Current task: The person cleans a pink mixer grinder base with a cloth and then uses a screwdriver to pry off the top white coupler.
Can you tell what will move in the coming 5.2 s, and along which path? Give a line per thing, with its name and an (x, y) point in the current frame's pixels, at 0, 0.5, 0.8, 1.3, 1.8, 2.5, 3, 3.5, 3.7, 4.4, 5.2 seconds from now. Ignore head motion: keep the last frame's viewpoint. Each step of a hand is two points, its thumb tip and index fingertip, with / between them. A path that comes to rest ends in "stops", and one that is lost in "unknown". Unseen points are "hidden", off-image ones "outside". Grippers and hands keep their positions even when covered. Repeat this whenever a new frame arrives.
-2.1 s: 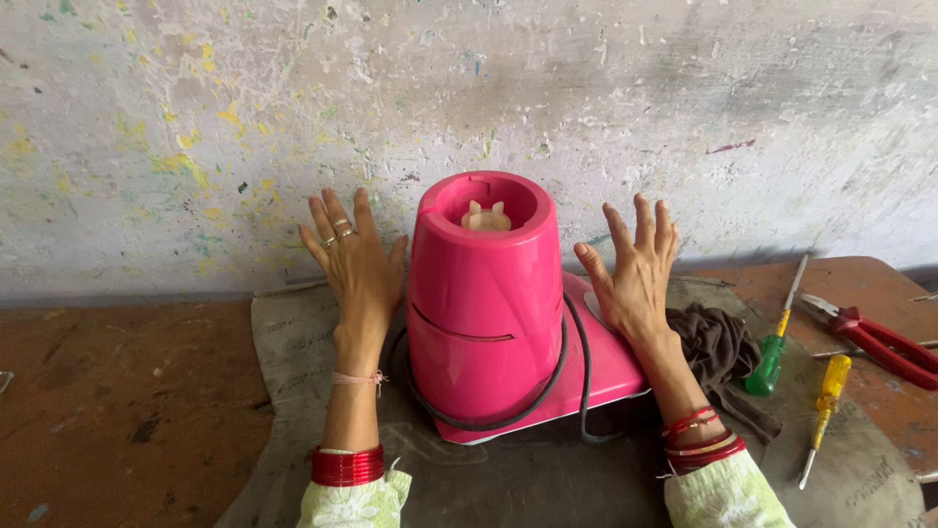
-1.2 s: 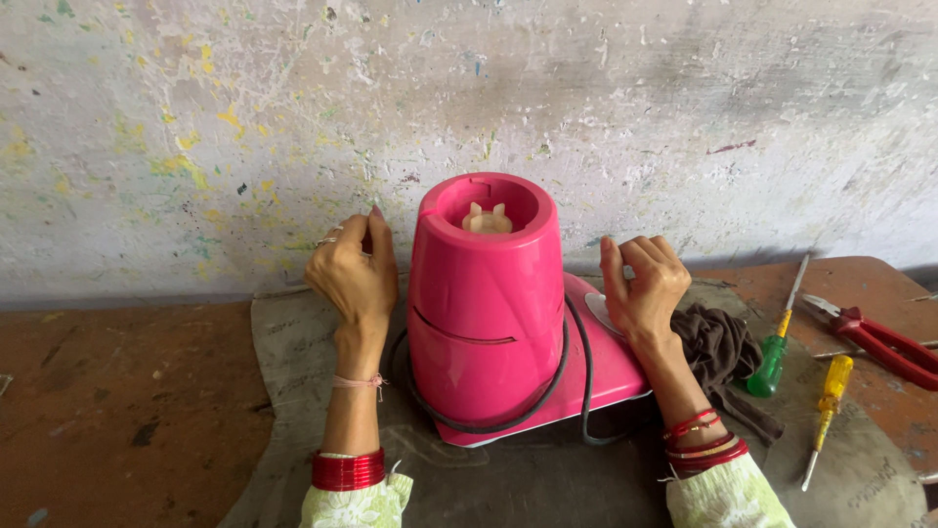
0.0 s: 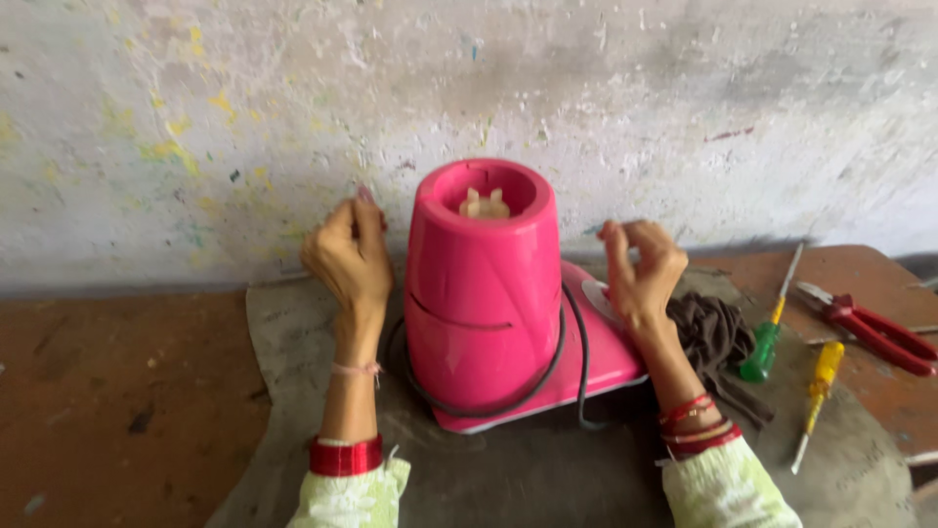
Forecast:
dark brown cloth: (712, 339) (686, 357) (697, 351) (704, 227) (567, 355) (589, 302) (642, 289) (597, 349) (598, 363) (609, 348) (626, 388)
left hand: (363, 190)/(378, 218) (324, 297)/(350, 299) (392, 266)/(380, 249) (488, 202)/(459, 164) (477, 196)/(468, 175) (462, 204)/(441, 190) (461, 204)/(451, 193) (462, 203)/(452, 198) (451, 207)/(455, 176) (456, 211)/(468, 172) (461, 211)/(468, 173)
right hand: (614, 220)/(609, 227) (667, 315)/(688, 281) (694, 296)/(709, 287) (789, 125)/(759, 122) (556, 282)/(575, 215) (535, 256)/(529, 235) (702, 210)/(685, 223) (558, 292)/(544, 259) (575, 314)/(567, 291) (556, 278)/(542, 259) (598, 340)/(596, 328)

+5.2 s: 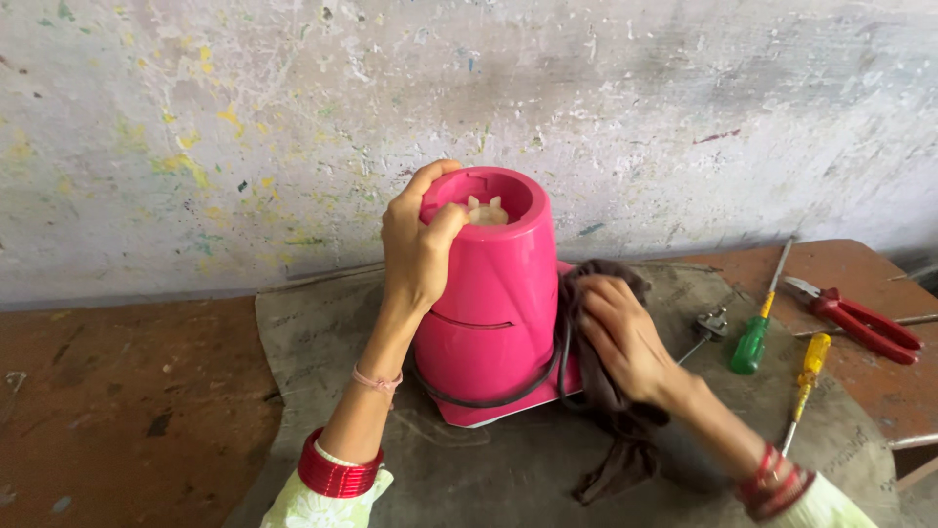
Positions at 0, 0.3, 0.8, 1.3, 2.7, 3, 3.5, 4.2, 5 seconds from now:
dark brown cloth: (607, 361) (589, 327) (595, 356) (652, 357) (582, 240) (549, 295) (566, 322) (513, 394) (599, 365)
right hand: (584, 325)/(583, 314) (528, 256)/(528, 239) (571, 306)/(566, 295) (674, 282)/(674, 276) (604, 224)/(598, 193) (510, 364)/(488, 336) (542, 394)/(501, 378) (460, 458)/(431, 427) (565, 360)/(568, 342)

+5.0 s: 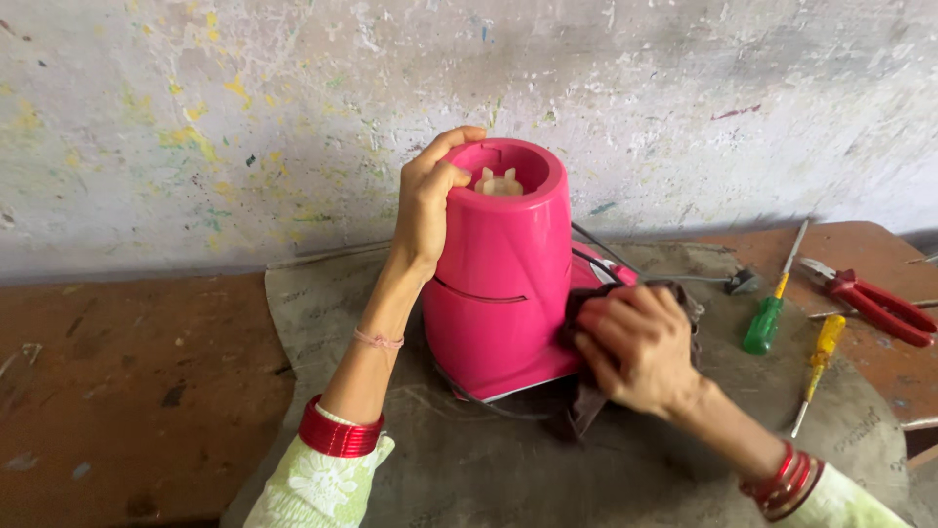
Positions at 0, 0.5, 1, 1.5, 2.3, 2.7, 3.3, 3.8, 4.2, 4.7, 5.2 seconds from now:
dark brown cloth: (616, 340) (545, 393) (609, 382) (619, 312) (610, 403) (565, 313) (599, 266) (605, 400) (614, 289) (616, 294) (722, 323)
left hand: (460, 172)/(485, 138) (465, 162)/(492, 135) (465, 169)/(487, 136) (463, 170)/(488, 137) (463, 171)/(487, 139) (462, 168)/(485, 136) (462, 167)/(485, 136) (468, 169)/(490, 137) (467, 171)/(489, 139) (455, 166)/(477, 137) (452, 251)/(454, 262)
right hand: (580, 335)/(584, 317) (455, 429)/(461, 417) (580, 334)/(586, 326) (575, 221)/(577, 210) (597, 320)/(598, 313) (579, 224)/(583, 224) (566, 189)/(570, 200) (602, 321)/(598, 307) (565, 209)/(569, 206) (596, 230)/(579, 221) (682, 257)/(696, 254)

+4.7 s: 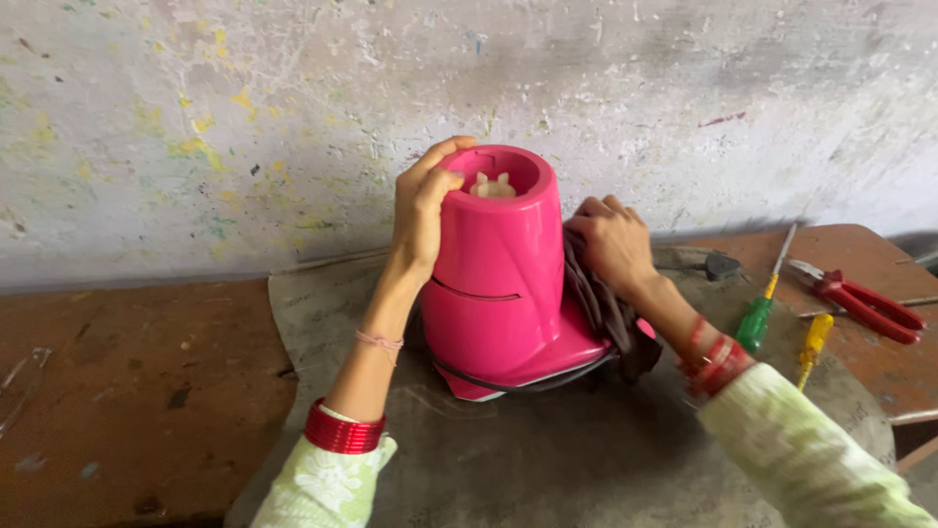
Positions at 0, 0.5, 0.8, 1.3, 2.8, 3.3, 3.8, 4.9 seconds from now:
dark brown cloth: (605, 301) (708, 329) (735, 313) (735, 313) (584, 332) (633, 322) (674, 285) (602, 253)
black power cord with plug: (554, 383) (554, 383) (605, 383) (605, 225) (586, 519) (544, 279) (519, 273) (639, 495)
left hand: (453, 178)/(474, 152) (449, 262)/(451, 272) (448, 254)/(453, 257) (408, 141)/(394, 119) (601, 323)/(580, 297) (393, 304)/(378, 316) (421, 329)/(396, 281) (461, 465)/(479, 445)
right hand: (588, 241)/(572, 232) (671, 267)/(684, 265) (592, 258)/(600, 249) (607, 234)/(603, 230) (578, 323)/(577, 235) (652, 313)/(654, 262) (709, 255)/(706, 238) (604, 226)/(598, 216)

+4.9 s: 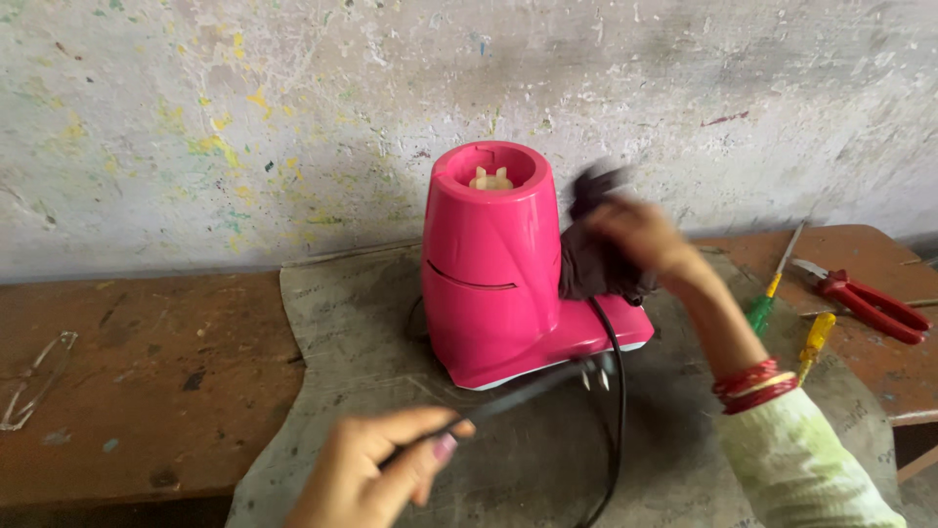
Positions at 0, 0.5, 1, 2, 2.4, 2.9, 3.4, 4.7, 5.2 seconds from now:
dark brown cloth: (601, 249) (601, 284) (597, 270) (668, 372) (694, 326) (613, 334) (608, 365) (651, 135) (511, 219)
black power cord with plug: (613, 469) (611, 478) (437, 490) (378, 465) (601, 420) (569, 423) (440, 415) (335, 41) (271, 239)
left hand: (450, 443)/(468, 426) (232, 364)/(262, 355) (324, 296)/(321, 280) (663, 465)/(625, 397) (587, 476)/(598, 468) (549, 448)/(550, 447) (575, 395)/(570, 384) (295, 74)/(298, 73) (204, 288)/(205, 283)
right hand: (602, 222)/(597, 211) (578, 277)/(557, 250) (574, 261)/(592, 237) (652, 353)/(660, 338) (716, 330)/(717, 309) (615, 335)/(623, 296) (592, 365)/(586, 329) (693, 80)/(731, 54) (370, 276)/(381, 161)

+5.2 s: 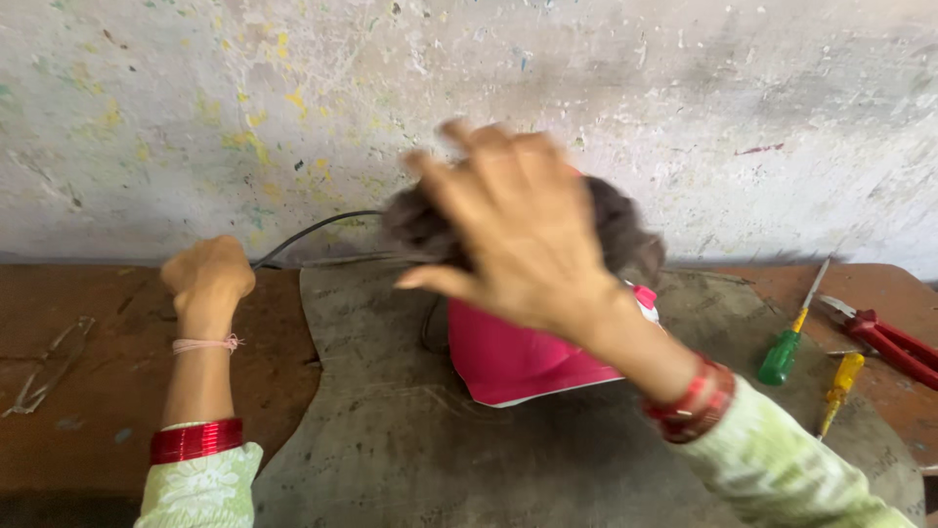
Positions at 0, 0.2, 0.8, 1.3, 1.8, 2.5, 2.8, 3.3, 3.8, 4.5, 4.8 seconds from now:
pink mixer grinder base: (522, 329) (522, 329) (522, 329) (522, 329) (542, 276) (543, 287) (545, 285) (509, 300) (516, 298) stops
dark brown cloth: (564, 227) (514, 300) (640, 379) (702, 315) (683, 307) (692, 315) (695, 313) (671, 371) (652, 285) hidden hidden
black power cord with plug: (300, 235) (295, 257) (320, 258) (327, 323) stops
left hand: (231, 280)/(232, 275) (252, 290)/(252, 281) (332, 282)/(304, 275) (473, 193)/(429, 127) (580, 199)/(541, 163) (598, 210)/(577, 190) (594, 211)/(573, 194) (477, 171)/(472, 194) (467, 172)/(461, 150) (464, 179)/(441, 161) (456, 183)/(436, 165)
right hand: (413, 277)/(434, 162) (401, 333)/(390, 261) (612, 402)/(578, 380) (720, 308)/(711, 279) (663, 284)/(663, 256) (668, 297)/(649, 266) (656, 292)/(649, 266) (636, 385)/(639, 345) (678, 219)/(669, 213) (477, 235)/(463, 233) (482, 253)/(467, 244)

